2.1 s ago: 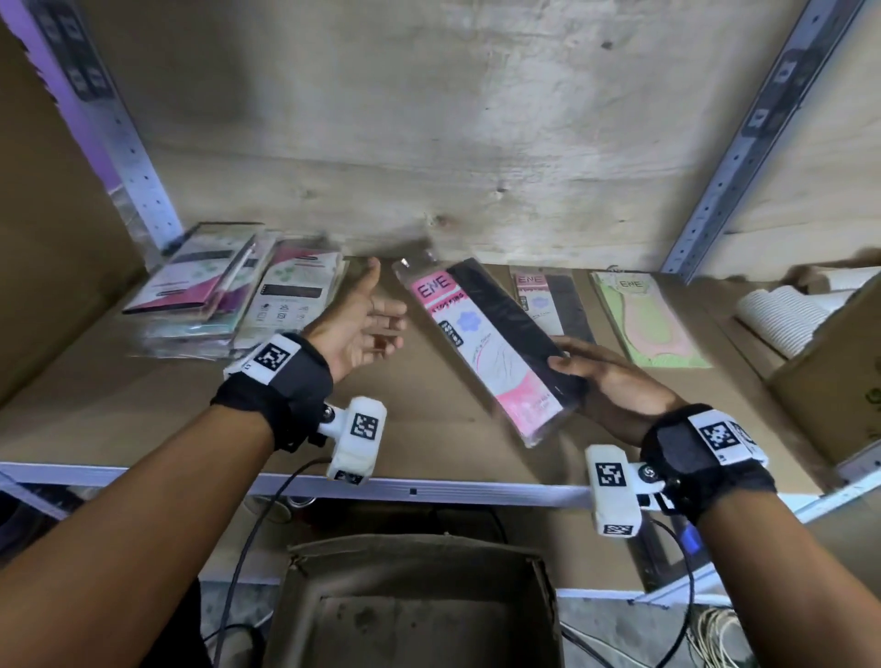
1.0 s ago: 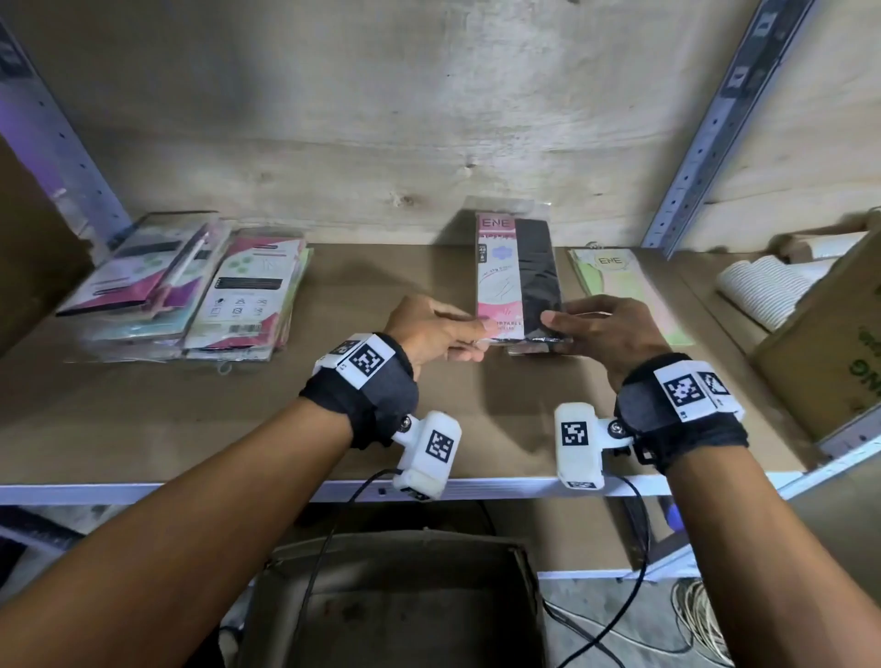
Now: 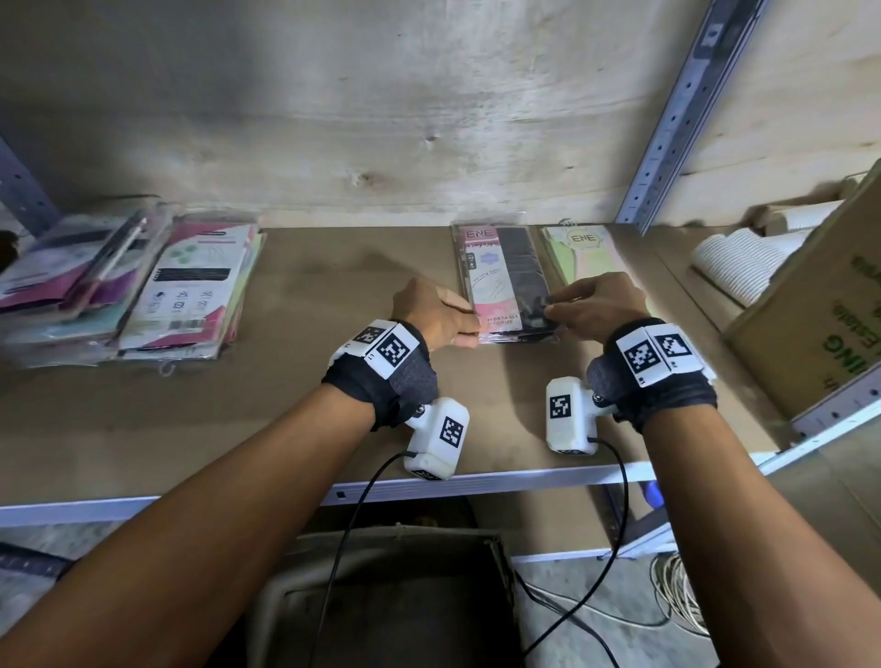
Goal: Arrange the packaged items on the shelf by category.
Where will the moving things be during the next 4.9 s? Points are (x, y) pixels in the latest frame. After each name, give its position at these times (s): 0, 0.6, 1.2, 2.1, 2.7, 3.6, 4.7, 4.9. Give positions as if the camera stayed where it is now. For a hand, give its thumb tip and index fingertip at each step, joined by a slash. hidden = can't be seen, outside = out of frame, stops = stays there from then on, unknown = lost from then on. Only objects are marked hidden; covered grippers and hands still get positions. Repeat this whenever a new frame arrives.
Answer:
black stocking packet with pink label: (190, 285) (190, 285) (190, 285) (277, 279) (317, 291) (356, 369) (387, 362) (407, 326)
left hand: (484, 331)/(471, 317) (435, 299)/(415, 295) (143, 245)/(141, 249) (212, 217)/(220, 262) (285, 240)/(285, 253) (271, 246)/(267, 284) (294, 254)/(298, 294) (244, 215)/(293, 270)
right hand: (545, 309)/(551, 298) (547, 271)/(547, 259) (272, 306)/(275, 310) (298, 300)/(307, 297) (374, 307)/(387, 278) (399, 391)/(395, 366) (443, 380)/(431, 369) (459, 341)/(448, 341)

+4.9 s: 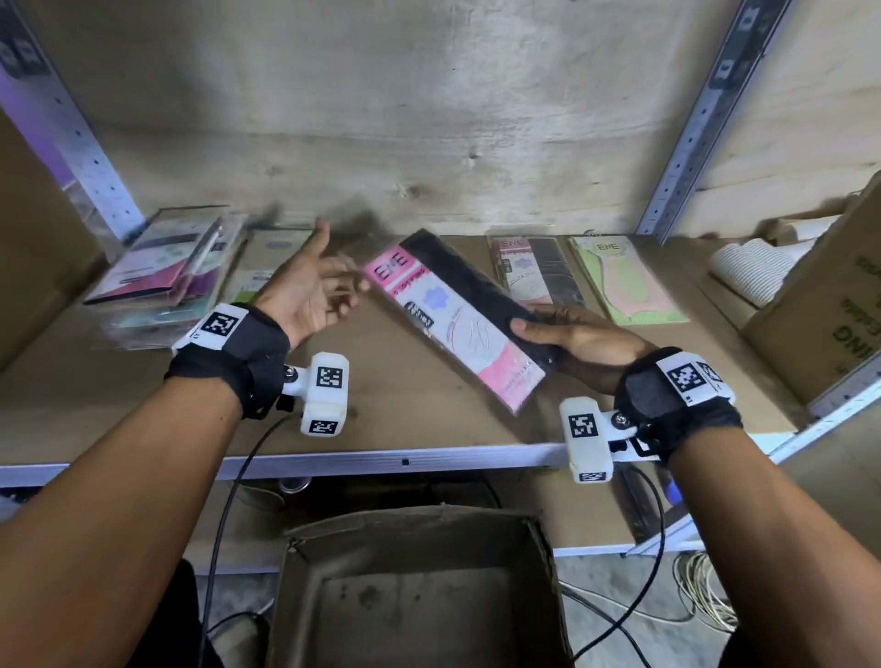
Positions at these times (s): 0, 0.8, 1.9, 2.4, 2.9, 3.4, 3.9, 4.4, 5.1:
black stocking packet with pink label: (461, 317) (469, 277) (542, 275) (542, 275) (541, 268) stops
green packet of grey foot socks: (264, 262) (264, 262) (264, 262) (264, 262) (264, 262) (264, 262) (269, 278) (345, 254) (438, 331)
left hand: (327, 219)/(362, 268) (458, 328)/(450, 325) (530, 315)/(512, 295) (531, 308)/(509, 289) (373, 250)/(366, 263) (203, 261)/(202, 275) (208, 294)/(220, 289) (311, 261)/(292, 267) (405, 288)/(406, 292)
right hand: (512, 328)/(498, 330) (494, 313)/(511, 305) (576, 300)/(584, 296) (579, 295)/(589, 292) (468, 302)/(468, 304) (256, 298)/(306, 292) (289, 314)/(325, 302) (382, 198)/(388, 231) (462, 361)/(473, 372)

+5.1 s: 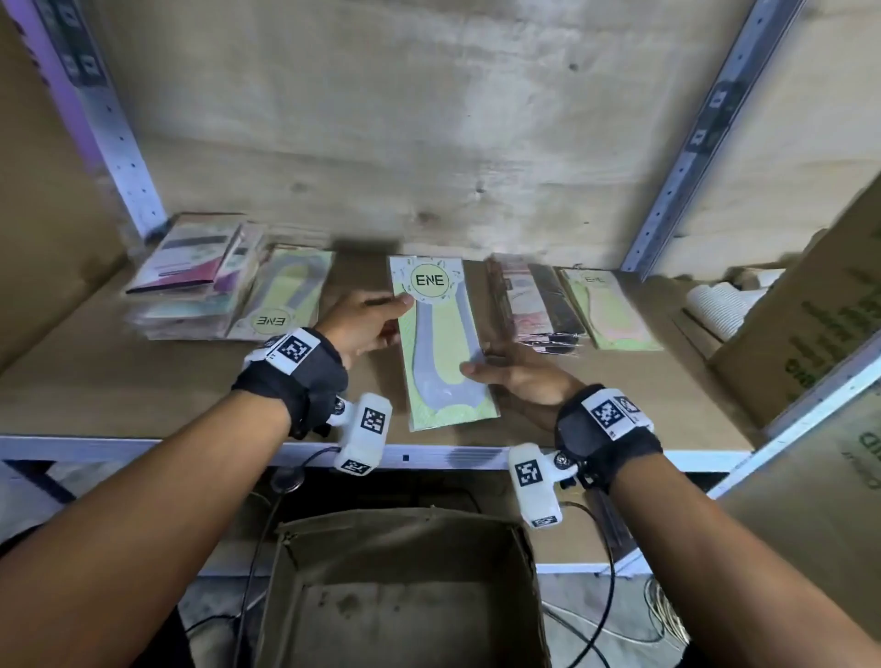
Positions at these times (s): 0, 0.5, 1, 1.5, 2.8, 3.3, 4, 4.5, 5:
green packet of grey foot socks: (442, 340) (422, 376) (420, 354) (450, 315) (618, 281) (612, 302) stops
left hand: (416, 299)/(416, 303) (395, 283)/(391, 297) (381, 272)/(385, 295) (451, 359)/(448, 336) (612, 312)/(595, 296) unknown
right hand: (463, 368)/(472, 379) (451, 390)/(453, 381) (465, 372)/(461, 371) (483, 342)/(478, 343) (653, 324)/(654, 317) (653, 331)/(658, 331) (655, 333)/(657, 335) (632, 311)/(627, 308) (456, 315)/(455, 319)

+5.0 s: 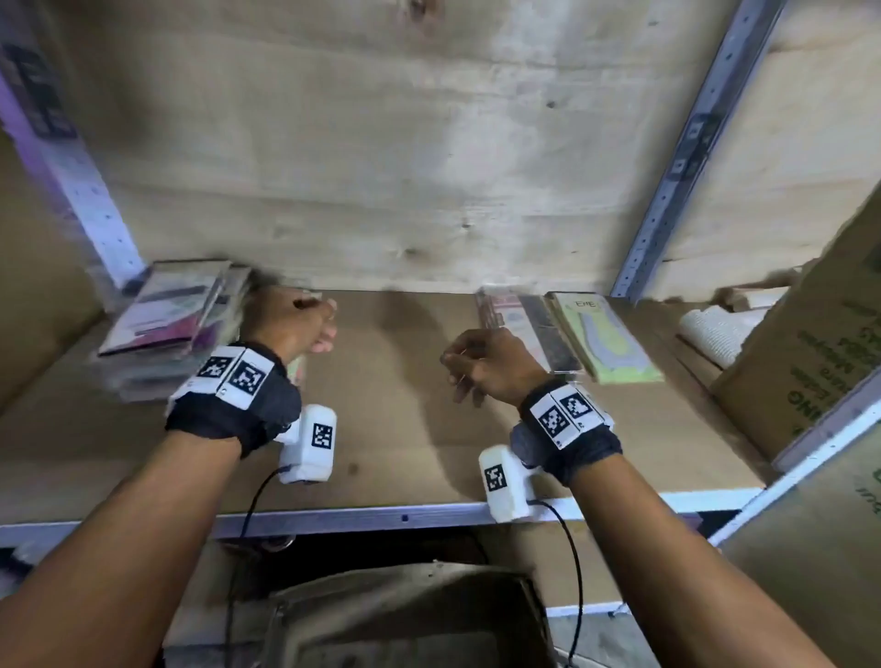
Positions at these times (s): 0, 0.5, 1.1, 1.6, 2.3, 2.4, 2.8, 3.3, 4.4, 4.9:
green packet of grey foot socks: (269, 340) (269, 340) (346, 370) (379, 382) (414, 341) (421, 346) (403, 392) (394, 399) (476, 303) (596, 296)
left hand: (328, 307)/(327, 318) (226, 316)/(225, 339) (277, 319)/(271, 325) (331, 330)/(326, 333) (380, 375)/(391, 353) (395, 379)/(399, 366) (369, 327)/(367, 338) (344, 308)/(344, 323) (476, 339)/(466, 323) (597, 325)/(573, 315)
right hand: (447, 360)/(447, 364) (255, 362)/(307, 339) (360, 364)/(372, 369) (431, 370)/(427, 371) (433, 354)/(432, 349) (429, 365)/(424, 353) (429, 399)/(422, 389) (437, 408)/(438, 410) (520, 342)/(519, 333) (642, 338)/(641, 334)

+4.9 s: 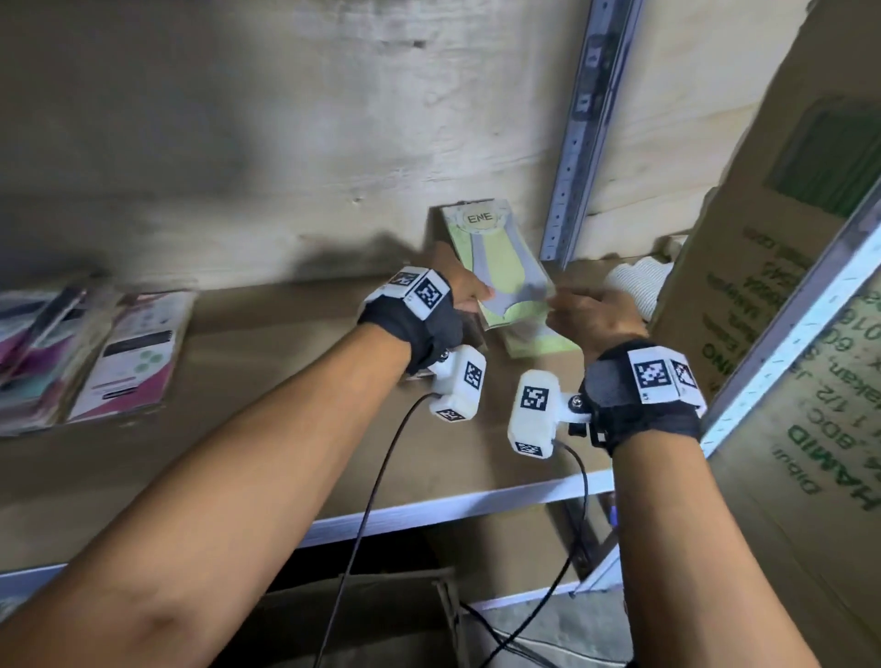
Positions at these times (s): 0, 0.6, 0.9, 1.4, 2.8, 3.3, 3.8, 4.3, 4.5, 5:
green packet of grey foot socks: (498, 262) (529, 300) (527, 301) (518, 303) stops
beige stocking packet with pink label: (135, 353) (135, 353) (135, 353) (135, 353) (135, 353) (197, 354) (279, 303) (323, 358) (309, 380) (279, 419)
left hand: (498, 294)/(475, 286) (519, 308)/(500, 295) (517, 317)/(493, 291) (482, 256)/(457, 255) (46, 296)/(58, 305) (111, 385)/(151, 326) (222, 298)/(231, 307) (280, 324)/(290, 326) (244, 299)/(247, 300) (196, 318)/(199, 346)
right hand: (547, 303)/(548, 299) (570, 321)/(570, 328) (567, 324)/(576, 332) (545, 294)/(538, 296) (140, 381)/(183, 337) (202, 357)/(229, 325) (325, 281)/(306, 309) (332, 369)/(338, 370) (317, 383)/(318, 377) (294, 430)/(297, 413)

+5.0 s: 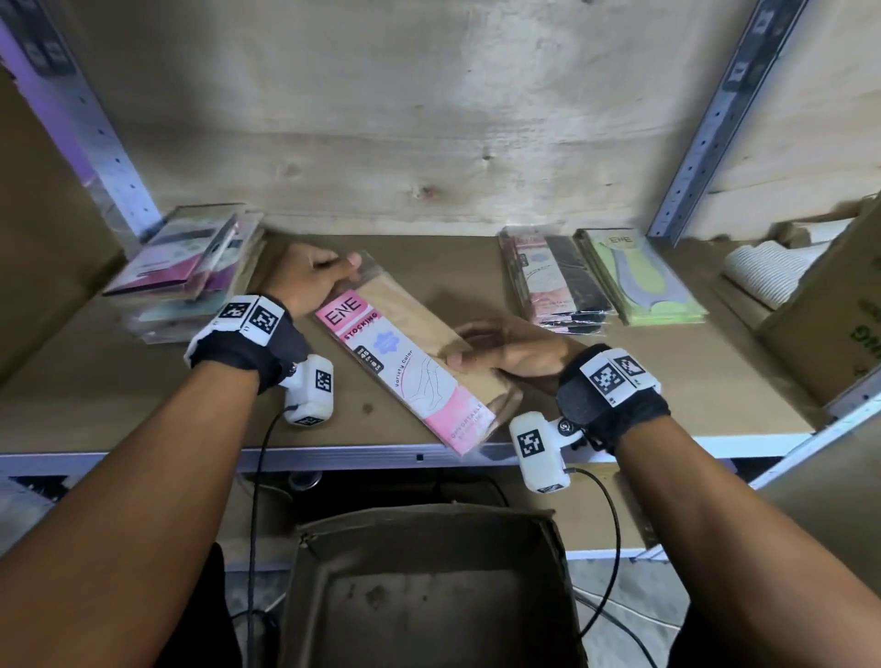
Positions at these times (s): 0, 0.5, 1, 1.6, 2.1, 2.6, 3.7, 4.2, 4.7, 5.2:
beige stocking packet with pink label: (417, 355) (412, 351) (419, 344) (421, 300) (367, 270) (386, 282) (440, 302) (447, 309) (452, 294) (458, 287)
left hand: (357, 255)/(356, 281) (347, 258)/(334, 295) (337, 242)/(342, 282) (421, 306)/(421, 300) (371, 274)/(368, 272) (385, 288)/(386, 285) (427, 350)/(421, 342) (434, 341)/(413, 340) (431, 334)/(428, 325) (439, 324)/(432, 319)
right hand: (449, 364)/(443, 351) (452, 364)/(448, 354) (462, 355)/(458, 344) (448, 311)/(458, 309) (452, 330)/(450, 323) (469, 307)/(450, 317) (467, 341)/(483, 341) (479, 346)/(493, 350) (482, 331)/(490, 326) (484, 324)/(495, 317)

